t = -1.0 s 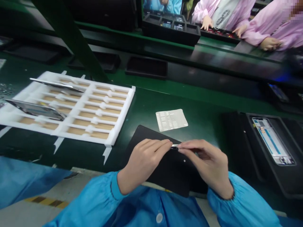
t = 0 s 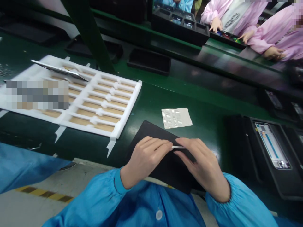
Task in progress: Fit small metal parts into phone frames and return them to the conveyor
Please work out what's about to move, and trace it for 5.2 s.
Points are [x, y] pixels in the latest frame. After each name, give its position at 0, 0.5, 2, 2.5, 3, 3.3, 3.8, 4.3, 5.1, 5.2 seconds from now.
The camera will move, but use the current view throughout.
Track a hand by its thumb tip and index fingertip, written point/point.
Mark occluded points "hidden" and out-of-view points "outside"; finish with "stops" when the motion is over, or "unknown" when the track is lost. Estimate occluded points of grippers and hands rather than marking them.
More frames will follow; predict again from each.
phone frame with blue strips: [172, 148] [173, 149] [176, 169] [180, 170] [179, 169] [179, 167] [179, 173] [185, 177] [187, 181] [188, 182]
left hand: [169, 148]/[172, 146] [169, 149]/[172, 147] [163, 156]/[165, 157] [174, 159]/[173, 156] [158, 157]/[158, 155] [160, 160]/[162, 161] [165, 168]/[169, 163] [169, 171]/[173, 167] [171, 174]/[178, 167] [171, 173]/[178, 166]
right hand: [180, 153]/[176, 144] [183, 155]/[182, 146] [176, 150]/[175, 153] [174, 143]/[172, 136] [174, 152]/[175, 130] [177, 152]/[181, 129] [180, 159]/[186, 135] [186, 163]/[192, 139] [190, 172]/[197, 149] [189, 174]/[198, 152]

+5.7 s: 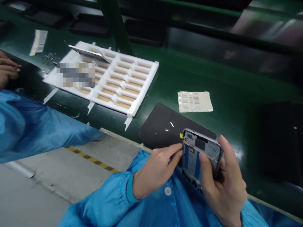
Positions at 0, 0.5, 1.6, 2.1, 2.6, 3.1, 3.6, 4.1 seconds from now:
phone frame with blue strips: [199, 161] [198, 162] [169, 109] [173, 113] [179, 114] [180, 114] [179, 111] [173, 112]
longer thin metal strip: [172, 124] [172, 124] [175, 127] [179, 116] [181, 114] hidden hidden hidden
left hand: [182, 152]/[190, 147] [180, 154]/[186, 151] [167, 110]/[170, 108] [176, 116]/[178, 113] [172, 113]/[176, 114] [177, 113]/[175, 116] [169, 115]/[179, 113] [168, 113]/[178, 110]
right hand: [202, 155]/[220, 135] [198, 163]/[223, 150] [176, 124]/[177, 128] [181, 115]/[181, 115] [188, 116]/[188, 113] [188, 117]/[186, 114] [187, 118]/[180, 112] [170, 130]/[167, 130]

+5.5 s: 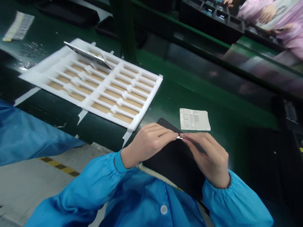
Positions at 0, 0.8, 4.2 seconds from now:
right hand: [185, 140]/[182, 136] [184, 145]/[181, 133] outside

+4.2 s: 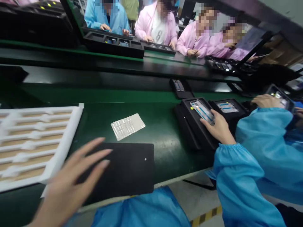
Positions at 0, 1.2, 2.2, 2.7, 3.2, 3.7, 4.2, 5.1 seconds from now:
phone frame with blue strips: [203, 112] [210, 104] [126, 155] [127, 159] [129, 157] [130, 156] [128, 149] [136, 156]
shallow black tray: [204, 121] [204, 121] [178, 88] [98, 89] stops
right hand: [203, 117]/[212, 109] [213, 112]/[213, 110] [171, 115]/[174, 110] [123, 101]/[123, 102] [129, 119]/[129, 123] [130, 109]/[131, 113] [142, 136]/[145, 133] [144, 154]/[142, 151]

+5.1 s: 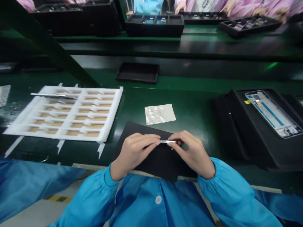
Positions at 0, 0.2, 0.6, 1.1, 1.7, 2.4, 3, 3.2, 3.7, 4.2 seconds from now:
phone frame with blue strips: [163, 143] [161, 143] [162, 143] [162, 143] [160, 142] [154, 143] [155, 139] stops
left hand: [157, 143]/[160, 143] [158, 143]/[160, 142] [159, 142]/[161, 142] [161, 143]/[163, 143] [160, 143]/[162, 142] [155, 147]/[162, 143] [156, 125]/[158, 126] [156, 124]/[158, 126] [156, 124]/[157, 124] [146, 139]/[153, 134]
right hand: [171, 143]/[170, 140] [171, 143]/[169, 145] [172, 143]/[170, 137] [174, 145]/[166, 146] [174, 144]/[168, 144] [177, 146]/[167, 144] [156, 107]/[155, 109] [158, 107]/[155, 110] [162, 93]/[163, 95] [161, 136]/[158, 132]

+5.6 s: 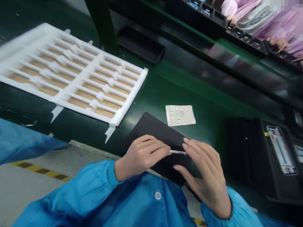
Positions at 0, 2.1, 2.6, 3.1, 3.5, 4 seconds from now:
phone frame with blue strips: [168, 152] [26, 82] stops
phone frame with blue strips: [281, 149] [281, 149] [283, 146] [299, 174] [203, 132] [187, 136]
shallow black tray: [279, 161] [279, 161] [279, 161] [279, 161] [282, 156] [201, 81]

